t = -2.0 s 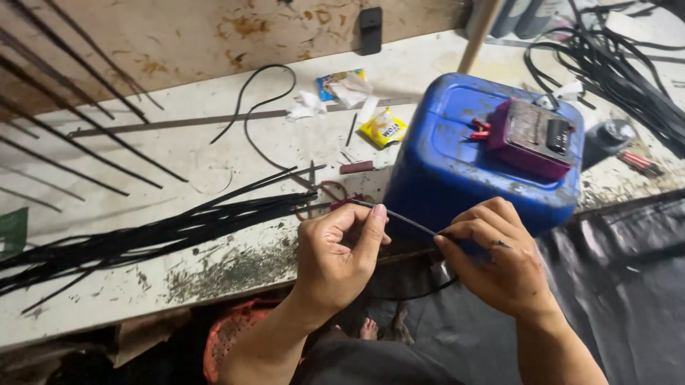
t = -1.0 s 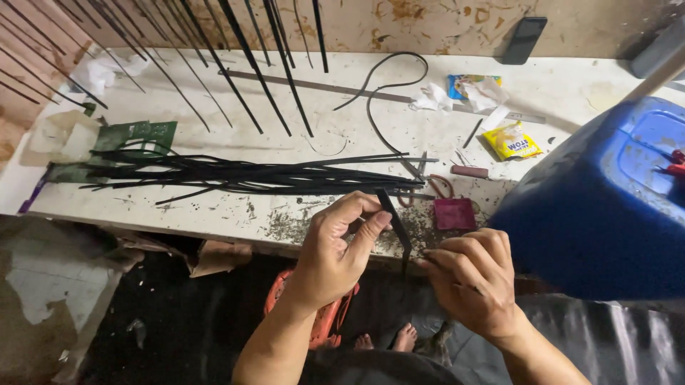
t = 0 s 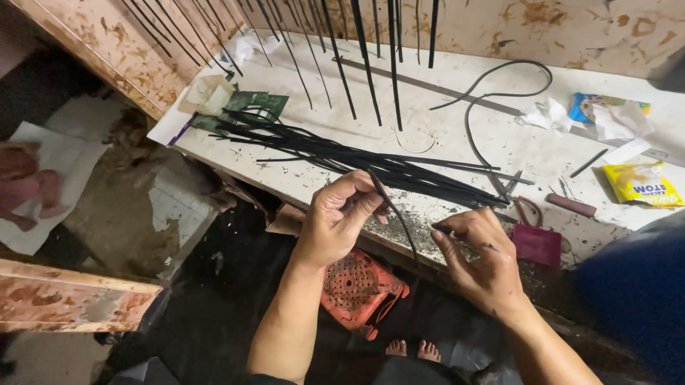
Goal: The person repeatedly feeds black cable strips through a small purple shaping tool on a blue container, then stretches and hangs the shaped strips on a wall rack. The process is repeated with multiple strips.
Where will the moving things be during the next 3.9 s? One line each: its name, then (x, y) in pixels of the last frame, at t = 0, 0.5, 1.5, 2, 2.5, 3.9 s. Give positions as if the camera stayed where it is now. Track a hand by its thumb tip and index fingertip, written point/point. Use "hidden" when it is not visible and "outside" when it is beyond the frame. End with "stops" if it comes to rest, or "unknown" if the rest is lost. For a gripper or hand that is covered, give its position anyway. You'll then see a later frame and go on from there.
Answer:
long flat black strip: (409, 236) (399, 246) (382, 225) (373, 230) (291, 248) outside
left hand: (380, 195)/(385, 205) (383, 207)/(386, 221) (313, 204)/(320, 231) (302, 211)/(311, 236) (202, 252)/(208, 288) outside
right hand: (434, 234)/(440, 231) (410, 262)/(433, 243) (408, 236)/(413, 235) (395, 244)/(406, 248) (326, 258)/(347, 257) outside

